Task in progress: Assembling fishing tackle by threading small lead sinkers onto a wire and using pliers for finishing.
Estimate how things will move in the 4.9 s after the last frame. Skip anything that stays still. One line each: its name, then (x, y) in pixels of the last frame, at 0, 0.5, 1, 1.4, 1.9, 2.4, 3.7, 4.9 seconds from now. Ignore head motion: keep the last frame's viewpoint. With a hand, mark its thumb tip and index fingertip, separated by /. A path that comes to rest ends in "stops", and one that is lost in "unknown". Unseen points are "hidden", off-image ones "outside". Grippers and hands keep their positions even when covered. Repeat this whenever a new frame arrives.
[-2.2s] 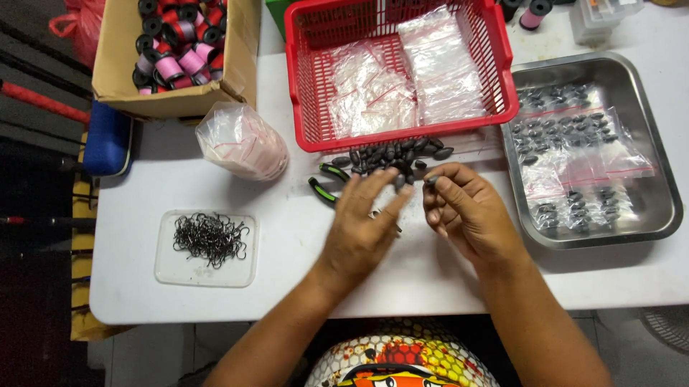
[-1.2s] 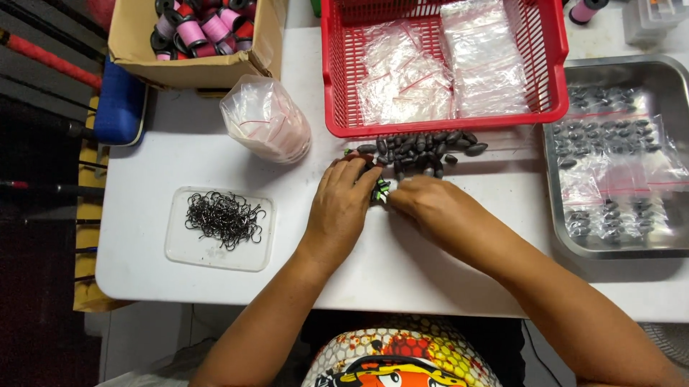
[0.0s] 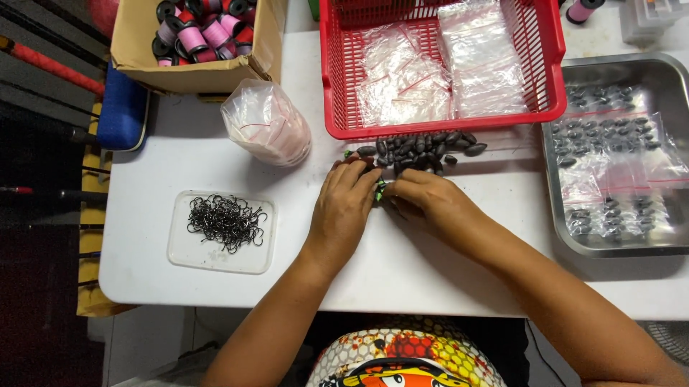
right hand: (396, 201)/(388, 199) (396, 201)/(391, 202) (401, 203)/(394, 207) (417, 194)/(409, 183) (403, 203)/(393, 196) (394, 202)/(388, 199) (404, 218)/(391, 213) (402, 209)/(395, 208)

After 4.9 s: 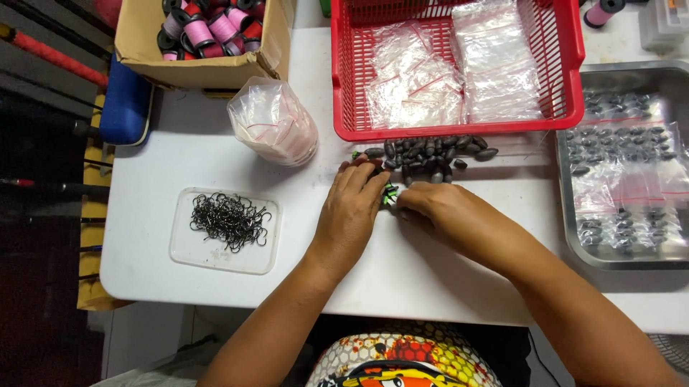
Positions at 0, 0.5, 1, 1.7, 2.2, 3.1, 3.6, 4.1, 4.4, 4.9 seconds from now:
right hand: (410, 214)/(403, 213) (409, 216)/(405, 217) (408, 214)/(405, 217) (410, 215)/(401, 208) (409, 208)/(400, 200) (431, 200)/(422, 190) (414, 212)/(400, 211) (411, 215)/(406, 216) (412, 220)/(407, 221) (435, 194)/(429, 185)

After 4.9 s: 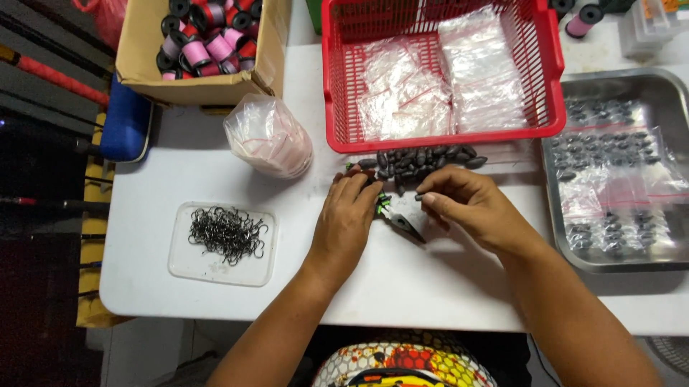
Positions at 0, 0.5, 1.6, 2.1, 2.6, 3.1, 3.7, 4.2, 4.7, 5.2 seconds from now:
right hand: (425, 203)/(418, 194) (395, 213)/(383, 204) (421, 192)/(414, 181) (400, 212)/(390, 211) (399, 221)/(386, 221) (400, 223)/(396, 224) (400, 208)/(393, 214) (416, 201)/(410, 193) (404, 222)/(394, 222) (398, 219)/(391, 221)

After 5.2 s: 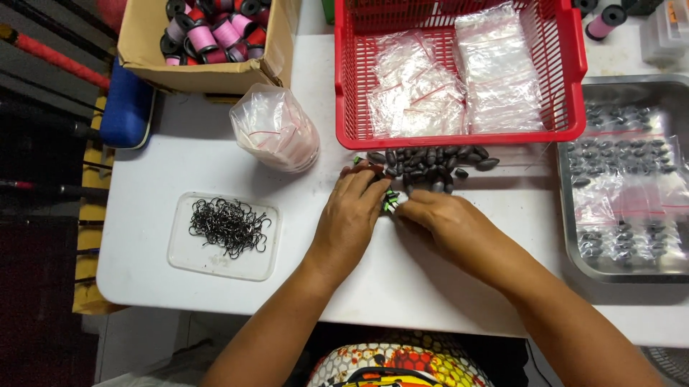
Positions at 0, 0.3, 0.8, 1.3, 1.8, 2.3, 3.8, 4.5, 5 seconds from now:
small oval lead sinker: hidden hidden hidden hidden hidden (441, 190) hidden (455, 176) hidden
right hand: (408, 219)/(400, 221) (403, 216)/(402, 215) (419, 211)/(405, 201) (414, 222)/(406, 224) (412, 224)/(407, 226) (447, 194)/(441, 176) (410, 214)/(409, 220) (461, 182)/(455, 167) (412, 219)/(399, 210)

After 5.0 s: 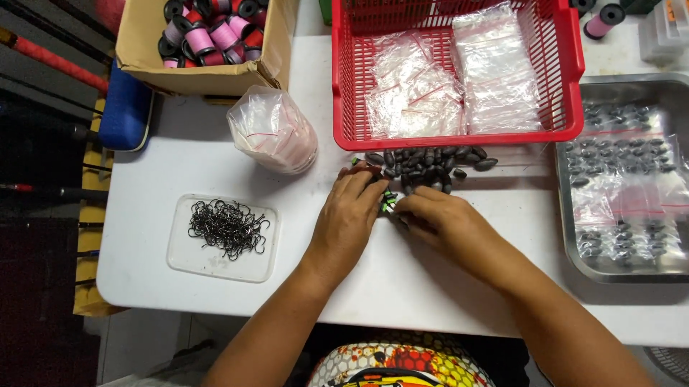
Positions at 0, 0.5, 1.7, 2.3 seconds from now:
right hand: (409, 221)/(396, 212) (412, 223)/(404, 227) (411, 221)/(405, 224) (405, 210)/(394, 210)

